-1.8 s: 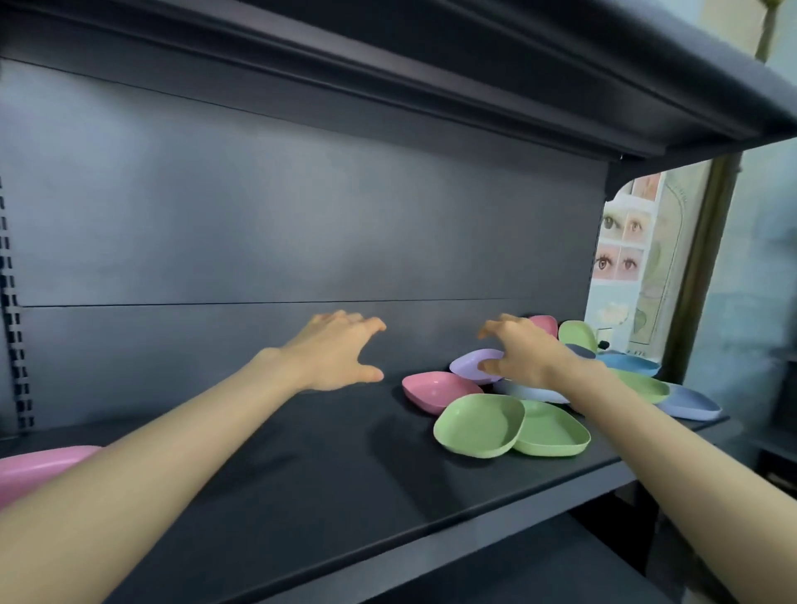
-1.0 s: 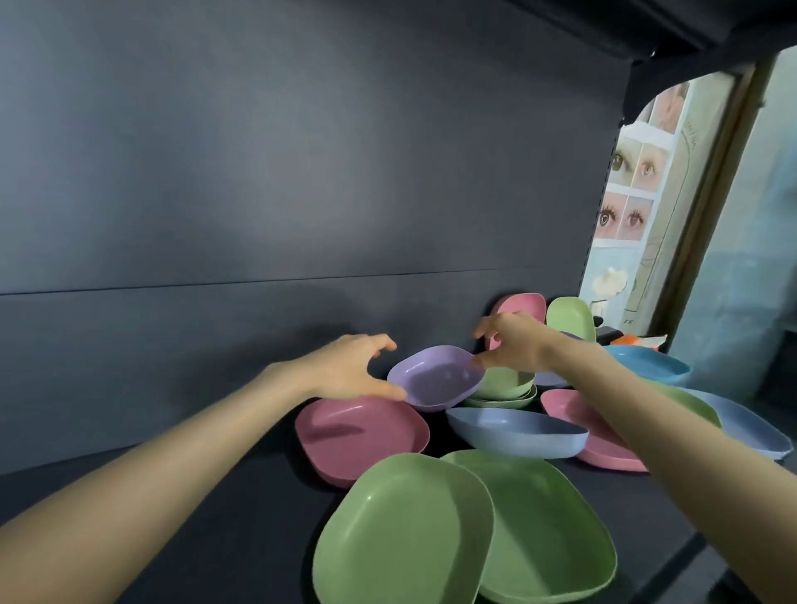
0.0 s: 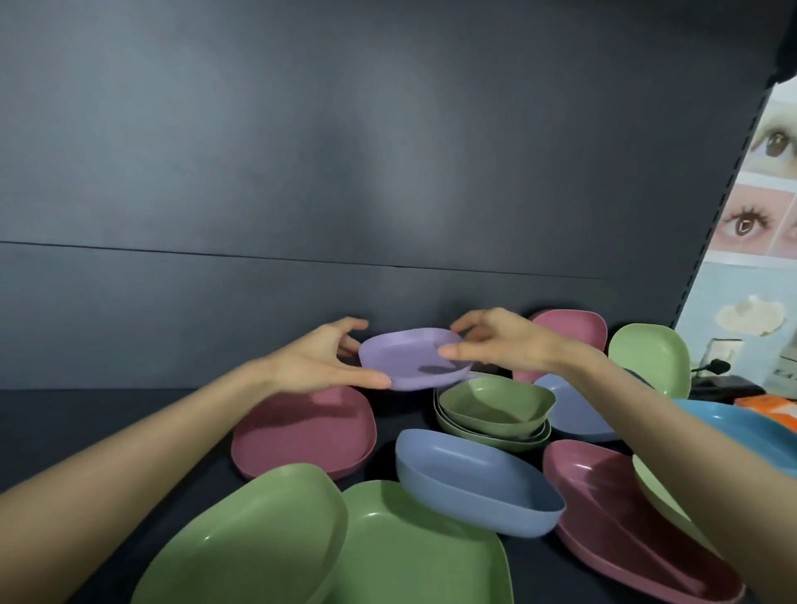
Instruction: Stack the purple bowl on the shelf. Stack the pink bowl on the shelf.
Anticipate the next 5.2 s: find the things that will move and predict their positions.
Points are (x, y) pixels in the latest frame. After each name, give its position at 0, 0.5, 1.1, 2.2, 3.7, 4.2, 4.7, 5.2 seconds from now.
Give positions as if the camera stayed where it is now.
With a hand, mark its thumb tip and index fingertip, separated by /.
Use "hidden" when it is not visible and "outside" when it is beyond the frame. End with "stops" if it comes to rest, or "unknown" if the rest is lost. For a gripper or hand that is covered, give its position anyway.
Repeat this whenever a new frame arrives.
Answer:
purple bowl: (413, 357) (277, 257) outside hidden outside outside outside outside
left hand: (391, 387)/(370, 321) (233, 255)/(194, 226) unknown
right hand: (436, 350)/(446, 337) (319, 272)/(336, 237) unknown

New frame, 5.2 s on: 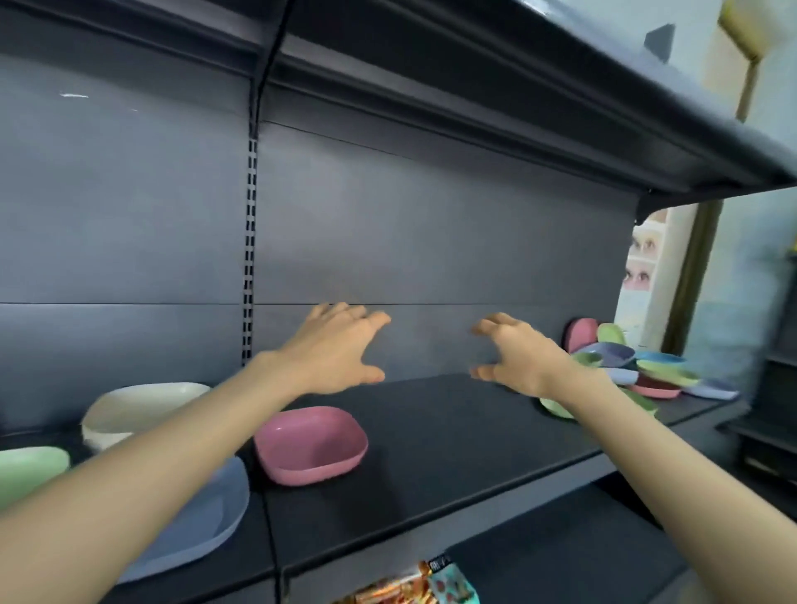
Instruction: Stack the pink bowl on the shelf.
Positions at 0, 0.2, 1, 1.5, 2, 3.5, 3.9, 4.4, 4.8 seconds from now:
pink bowl: hidden (521, 378) (521, 378) (521, 378) (519, 377) (369, 390) (342, 418) (337, 427) (336, 433)
left hand: (391, 368)/(393, 306) (460, 358)/(459, 304) (521, 354)/(513, 327) (520, 367)/(490, 365) (522, 372)/(511, 372) (368, 432)/(322, 387) (334, 447)/(292, 407) (323, 454)/(303, 421) (321, 458)/(296, 438)
right hand: (467, 365)/(468, 321) (525, 356)/(523, 317) (550, 346)/(549, 326) (532, 359)/(524, 347) (529, 366)/(516, 354) (402, 395)/(398, 360) (372, 438)/(365, 389) (363, 436)/(354, 397) (362, 445)/(350, 409)

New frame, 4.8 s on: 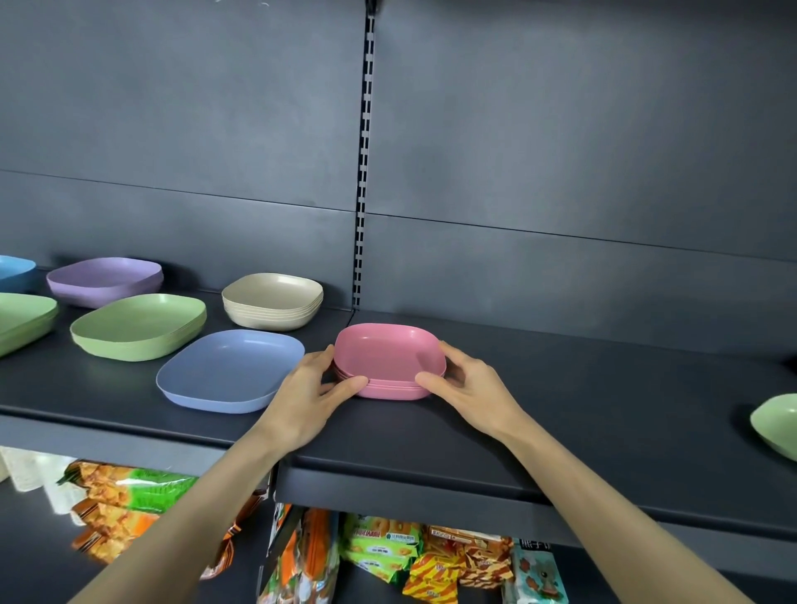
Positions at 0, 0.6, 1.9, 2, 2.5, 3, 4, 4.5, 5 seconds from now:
left hand: (363, 373)/(352, 347) (388, 339)/(382, 302) outside outside outside outside outside outside (742, 320)/(704, 212)
right hand: (414, 378)/(424, 338) (474, 352)/(481, 323) outside outside outside outside outside outside outside

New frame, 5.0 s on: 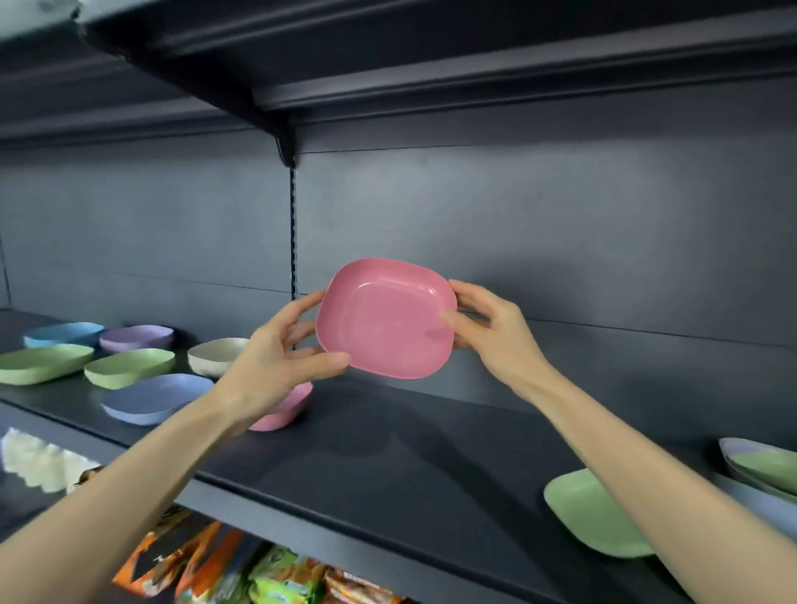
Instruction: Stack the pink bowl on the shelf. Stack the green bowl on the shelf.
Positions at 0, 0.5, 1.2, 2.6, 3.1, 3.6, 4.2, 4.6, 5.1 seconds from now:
pink bowl: (386, 318) (299, 338) (254, 375) (263, 393) (258, 392) (274, 394) stops
left hand: (348, 359)/(335, 288) (264, 353)/(261, 323) (212, 381)/(232, 358) (226, 404)/(237, 379) (226, 400)/(230, 393) (324, 339)/(344, 301) (590, 400)/(606, 344) (717, 406)/(720, 357) (787, 456)/(778, 432)
right hand: (440, 309)/(436, 283) (334, 331)/(341, 313) (275, 374)/(299, 356) (261, 414)/(305, 380) (253, 404)/(300, 385) (393, 355)/(422, 319) (769, 454)/(779, 387) outside outside

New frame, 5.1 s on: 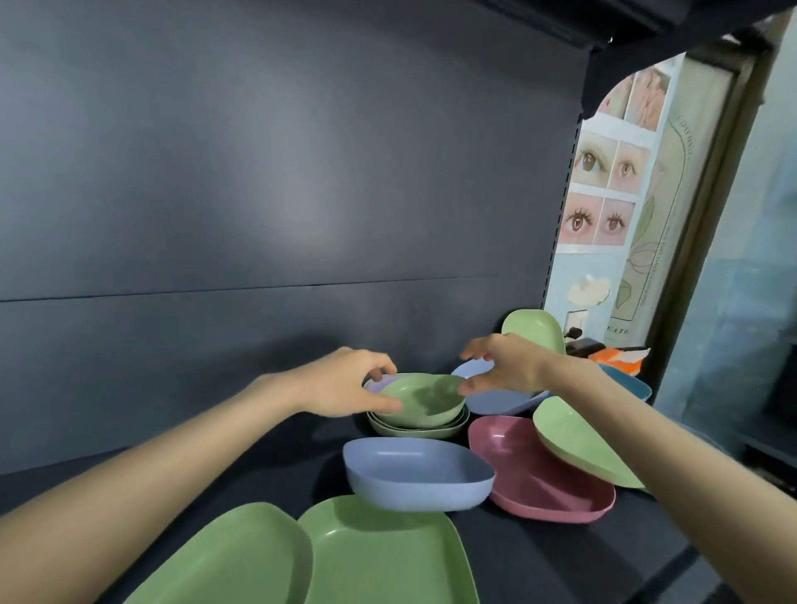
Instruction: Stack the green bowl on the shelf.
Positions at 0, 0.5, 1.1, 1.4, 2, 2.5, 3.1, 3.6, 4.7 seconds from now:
green bowl: (421, 399) (430, 397) (421, 362) (365, 327) hidden hidden hidden hidden hidden
left hand: (404, 403)/(399, 372) (424, 424)/(424, 414) (418, 371)/(416, 372) (360, 339)/(369, 329) unknown
right hand: (456, 389)/(462, 357) (458, 397)/(444, 377) (454, 366)/(434, 346) (411, 326)/(392, 308) unknown

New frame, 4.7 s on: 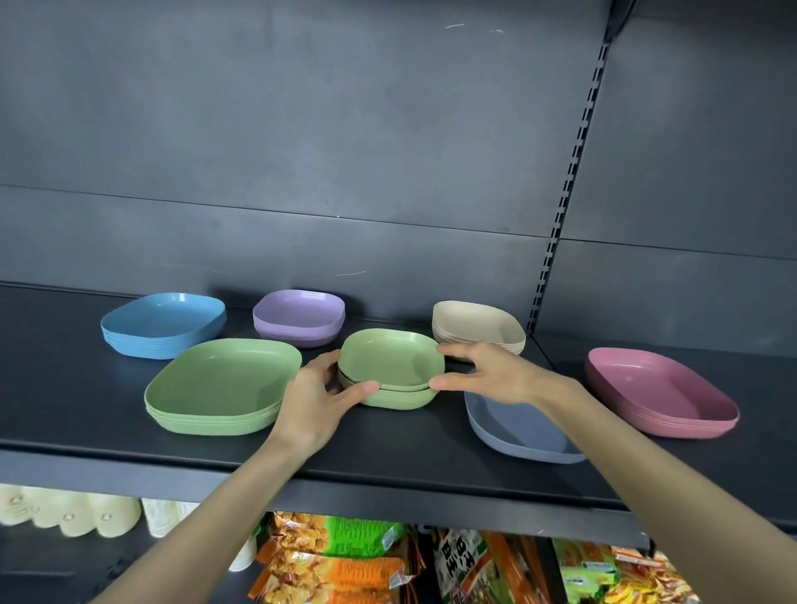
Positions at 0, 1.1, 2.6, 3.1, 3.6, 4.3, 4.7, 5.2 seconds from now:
green bowl: (391, 359) (406, 365) stops
green bowl: outside outside outside outside outside outside outside (656, 331)
left hand: (374, 387)/(367, 360) (620, 257)/(612, 203) outside outside outside outside outside (730, 381)/(692, 328)
right hand: (427, 379)/(428, 345) (729, 270)/(726, 221) outside outside outside outside outside (763, 355)/(725, 313)

